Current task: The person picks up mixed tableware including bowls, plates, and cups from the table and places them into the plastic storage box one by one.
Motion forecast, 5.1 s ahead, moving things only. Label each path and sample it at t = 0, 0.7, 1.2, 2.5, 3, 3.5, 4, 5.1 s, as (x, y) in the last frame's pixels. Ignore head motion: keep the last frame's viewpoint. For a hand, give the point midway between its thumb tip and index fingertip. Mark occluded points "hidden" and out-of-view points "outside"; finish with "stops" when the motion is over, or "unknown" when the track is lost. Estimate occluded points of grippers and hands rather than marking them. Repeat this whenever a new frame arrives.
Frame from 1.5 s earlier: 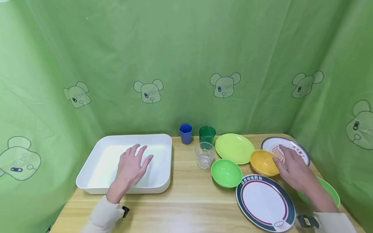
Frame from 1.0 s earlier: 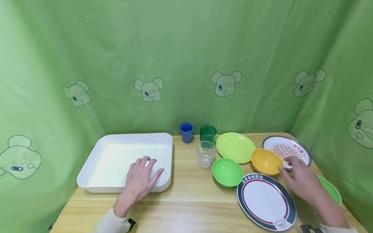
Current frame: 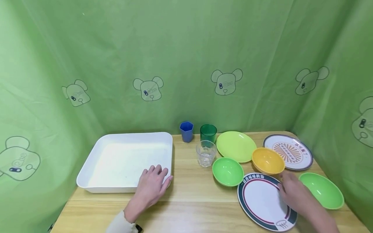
white plate with dark teal rim and red ring: (267, 201) (267, 201) (267, 201) (269, 205) (277, 203) (284, 192) (271, 169) (250, 138)
right hand: (287, 177) (286, 179) (286, 179) (290, 184) (301, 181) (310, 172) (298, 154) (282, 132)

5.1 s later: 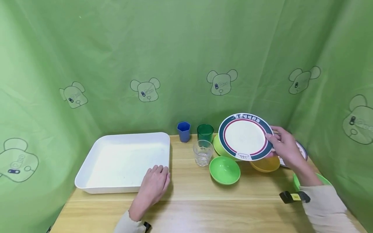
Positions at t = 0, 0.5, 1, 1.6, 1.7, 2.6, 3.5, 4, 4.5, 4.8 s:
white plate with dark teal rim and red ring: (246, 137) (238, 135) (229, 135) (221, 136) (220, 136) (210, 137) (204, 137) (201, 138) (198, 138) (197, 139)
left hand: (177, 175) (177, 175) (177, 175) (177, 175) (177, 175) (178, 175) (175, 168) (178, 150) (179, 137) (182, 135)
right hand: (276, 130) (267, 130) (259, 130) (249, 130) (248, 130) (239, 131) (233, 131) (230, 131) (228, 132) (226, 132)

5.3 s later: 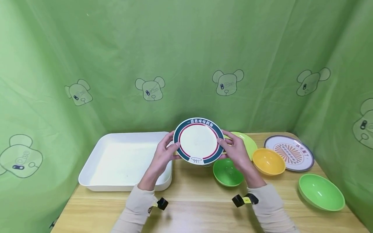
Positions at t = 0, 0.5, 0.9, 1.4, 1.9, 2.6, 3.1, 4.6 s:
white plate with dark teal rim and red ring: (199, 141) (200, 143) (198, 144) (192, 145) (184, 145) (169, 146) (160, 148) (133, 154)
left hand: (188, 137) (188, 139) (187, 140) (181, 143) (173, 144) (160, 146) (152, 148) (126, 158)
right hand: (228, 134) (229, 135) (228, 135) (229, 135) (238, 131) (253, 129) (261, 128) (279, 130)

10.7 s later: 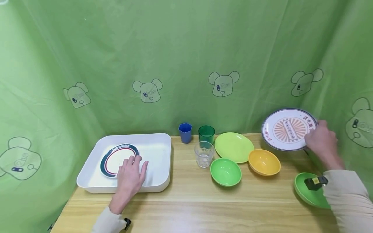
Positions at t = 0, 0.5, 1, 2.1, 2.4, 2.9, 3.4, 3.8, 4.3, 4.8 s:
white plate with orange sunburst pattern: (290, 129) (283, 126) hidden (258, 125) (254, 125) (249, 125) (240, 128) (234, 130) (226, 132) (220, 134)
left hand: (155, 160) (160, 163) (166, 165) (177, 174) stops

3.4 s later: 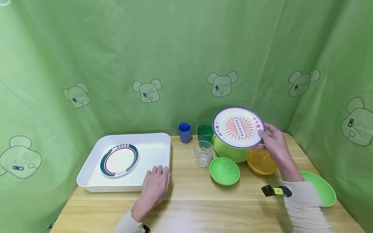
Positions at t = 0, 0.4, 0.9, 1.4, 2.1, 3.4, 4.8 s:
white plate with orange sunburst pattern: (238, 127) (232, 129) (225, 131) (219, 133) (209, 139) (195, 145) (191, 141)
left hand: (177, 174) (178, 174) (177, 175) (177, 174) (177, 174) (177, 169) (175, 133)
right hand: (270, 126) (264, 127) (255, 129) (249, 130) (238, 135) (224, 139) (220, 136)

